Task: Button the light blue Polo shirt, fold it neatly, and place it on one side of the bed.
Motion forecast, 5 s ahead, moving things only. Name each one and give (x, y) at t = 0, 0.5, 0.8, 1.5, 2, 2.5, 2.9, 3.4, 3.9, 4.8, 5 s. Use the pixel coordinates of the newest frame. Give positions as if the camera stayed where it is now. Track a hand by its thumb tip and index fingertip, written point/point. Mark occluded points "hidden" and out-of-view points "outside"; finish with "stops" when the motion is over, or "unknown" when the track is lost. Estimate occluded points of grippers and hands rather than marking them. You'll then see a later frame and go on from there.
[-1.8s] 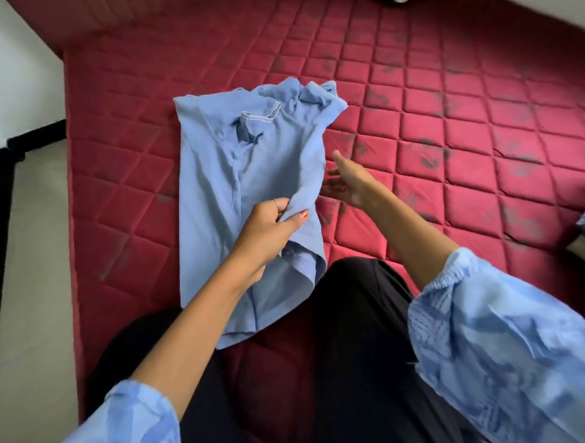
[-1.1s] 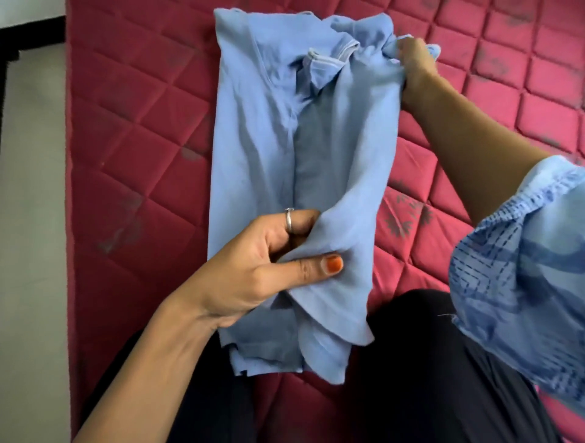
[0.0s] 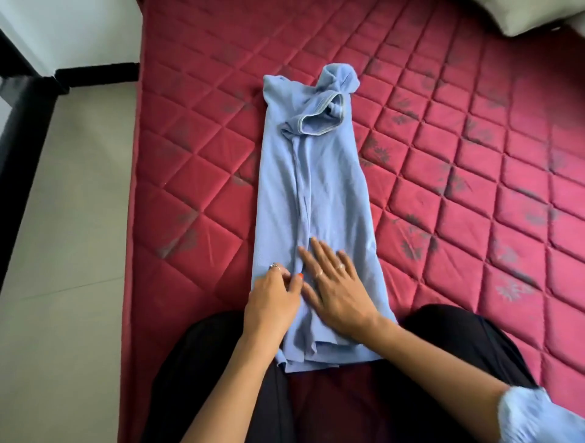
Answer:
light blue polo shirt: (315, 219) (315, 227) (326, 232) (362, 323) (361, 279) (340, 222) (329, 210) (332, 211) (335, 278) (330, 272) (328, 284)
left hand: (300, 271)/(291, 281) (278, 280)/(255, 271) (285, 304)/(286, 287) (301, 395)/(289, 353) (292, 313)/(320, 325) (265, 211)/(260, 213) (281, 255)/(276, 248) (277, 255)/(279, 249) (297, 266)/(300, 267) (289, 252)/(294, 251) (296, 253)/(298, 249)
right hand: (299, 277)/(303, 248) (350, 301)/(374, 293) (364, 309)/(370, 304) (440, 422)/(449, 415) (468, 314)/(459, 315) (416, 200)/(401, 210) (341, 296)/(347, 262) (341, 282)/(337, 266) (351, 304)/(348, 302) (272, 205)/(275, 193) (305, 227)/(311, 190)

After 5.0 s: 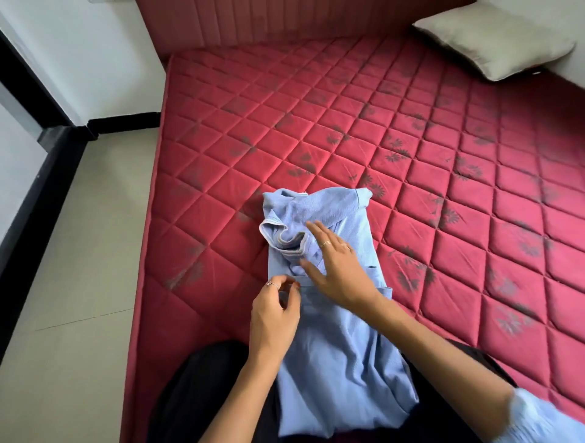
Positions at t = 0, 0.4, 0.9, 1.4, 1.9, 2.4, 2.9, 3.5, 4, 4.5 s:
light blue polo shirt: (324, 315) (340, 305) (334, 308) (328, 270) (307, 256) (334, 253) outside hidden hidden hidden
left hand: (294, 284)/(296, 280) (337, 321)/(335, 291) (334, 323)/(330, 303) (257, 263)/(274, 281) (286, 271)/(280, 280) (297, 241)/(286, 248) (425, 208)/(400, 240) outside outside outside
right hand: (301, 260)/(307, 225) (336, 440)/(333, 369) (360, 397)/(338, 371) (325, 218)/(324, 218) (306, 233)/(317, 212) (325, 287)/(316, 250) (571, 355)/(537, 340) unknown

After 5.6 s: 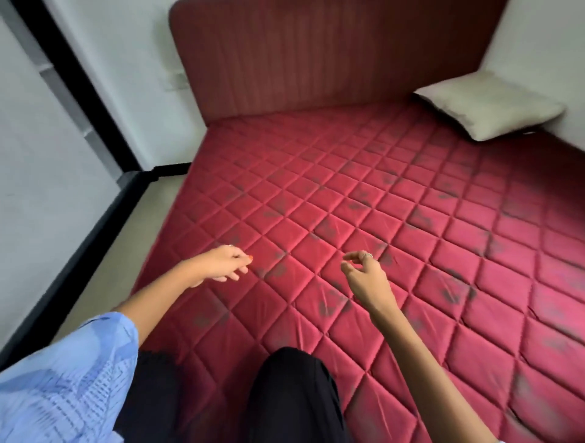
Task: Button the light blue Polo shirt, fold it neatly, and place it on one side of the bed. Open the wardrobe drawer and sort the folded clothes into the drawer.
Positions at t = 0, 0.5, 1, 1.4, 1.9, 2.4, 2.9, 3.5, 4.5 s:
left hand: (251, 257)/(251, 265) (35, 298)/(41, 306) outside outside unknown
right hand: (345, 262)/(342, 257) (142, 242)/(145, 257) outside outside outside outside outside outside outside

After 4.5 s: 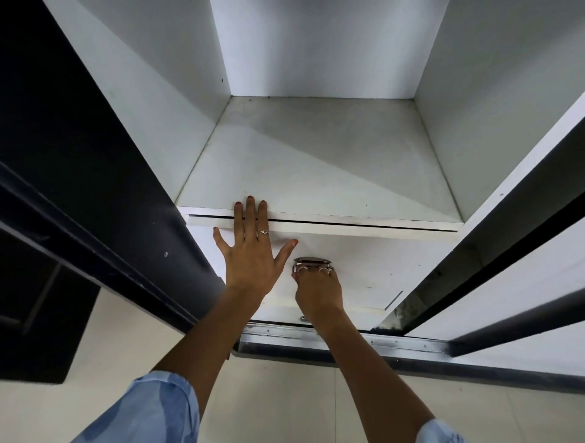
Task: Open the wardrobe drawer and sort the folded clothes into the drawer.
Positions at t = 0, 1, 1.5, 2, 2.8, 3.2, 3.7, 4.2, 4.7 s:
white drawer with metal handle: (315, 260) (316, 326) (308, 384) (310, 383) outside stops
left hand: (292, 237)/(258, 203) (274, 373)/(239, 355) outside/(227, 439) outside/(234, 422) outside outside unknown
right hand: (304, 272)/(298, 264) (318, 383)/(321, 369) outside outside outside unknown

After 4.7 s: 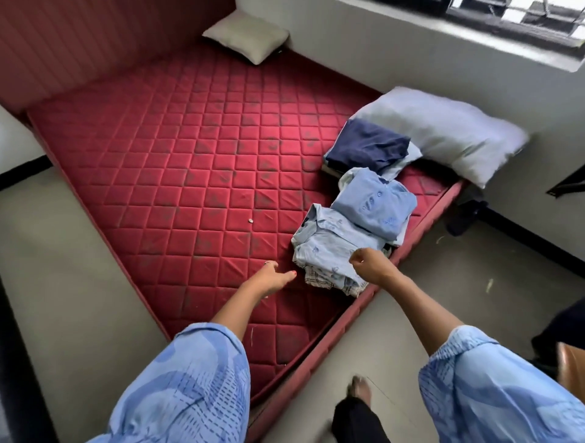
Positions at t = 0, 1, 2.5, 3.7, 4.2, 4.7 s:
stack of folded patterned shirts: (334, 248) (328, 264) (290, 300) outside outside outside
left hand: (295, 272)/(280, 266) (327, 254)/(334, 273) (275, 292)/(274, 303) outside unknown
right hand: (358, 262)/(350, 263) (334, 250)/(336, 229) (301, 277)/(308, 282) outside outside outside

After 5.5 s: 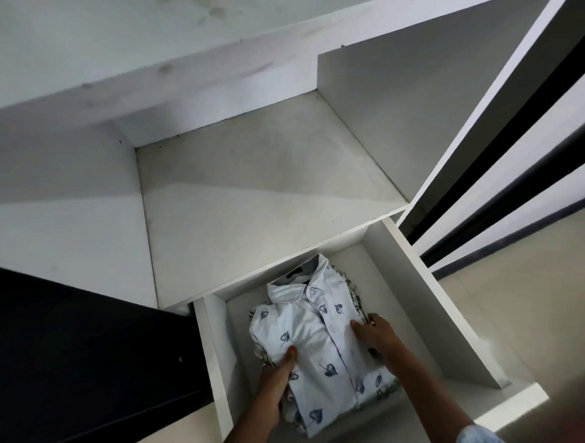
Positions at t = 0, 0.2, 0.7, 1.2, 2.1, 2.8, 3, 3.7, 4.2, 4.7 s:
stack of folded patterned shirts: (320, 343) (318, 344) (315, 354) (315, 354) (315, 354) hidden hidden hidden hidden hidden
white drawer with metal handle: (361, 347) (361, 347) (361, 347) (343, 361) (318, 304) (297, 276) (295, 274) (299, 269) stops
left hand: (302, 347)/(298, 358) (296, 351)/(287, 363) outside/(325, 377) outside/(356, 431) (299, 353)/(287, 286) (258, 297)/(230, 243) (256, 289)/(231, 241) (250, 295)/(266, 253) (272, 329)/(283, 300) (264, 332)/(280, 300)
right hand: (351, 324)/(360, 328) (353, 320)/(367, 316) (368, 392)/(375, 352) outside/(412, 408) (323, 326)/(346, 283) (299, 254)/(303, 228) (302, 239)/(298, 225) (303, 259)/(305, 231) (311, 336)/(304, 309) (309, 320)/(300, 294)

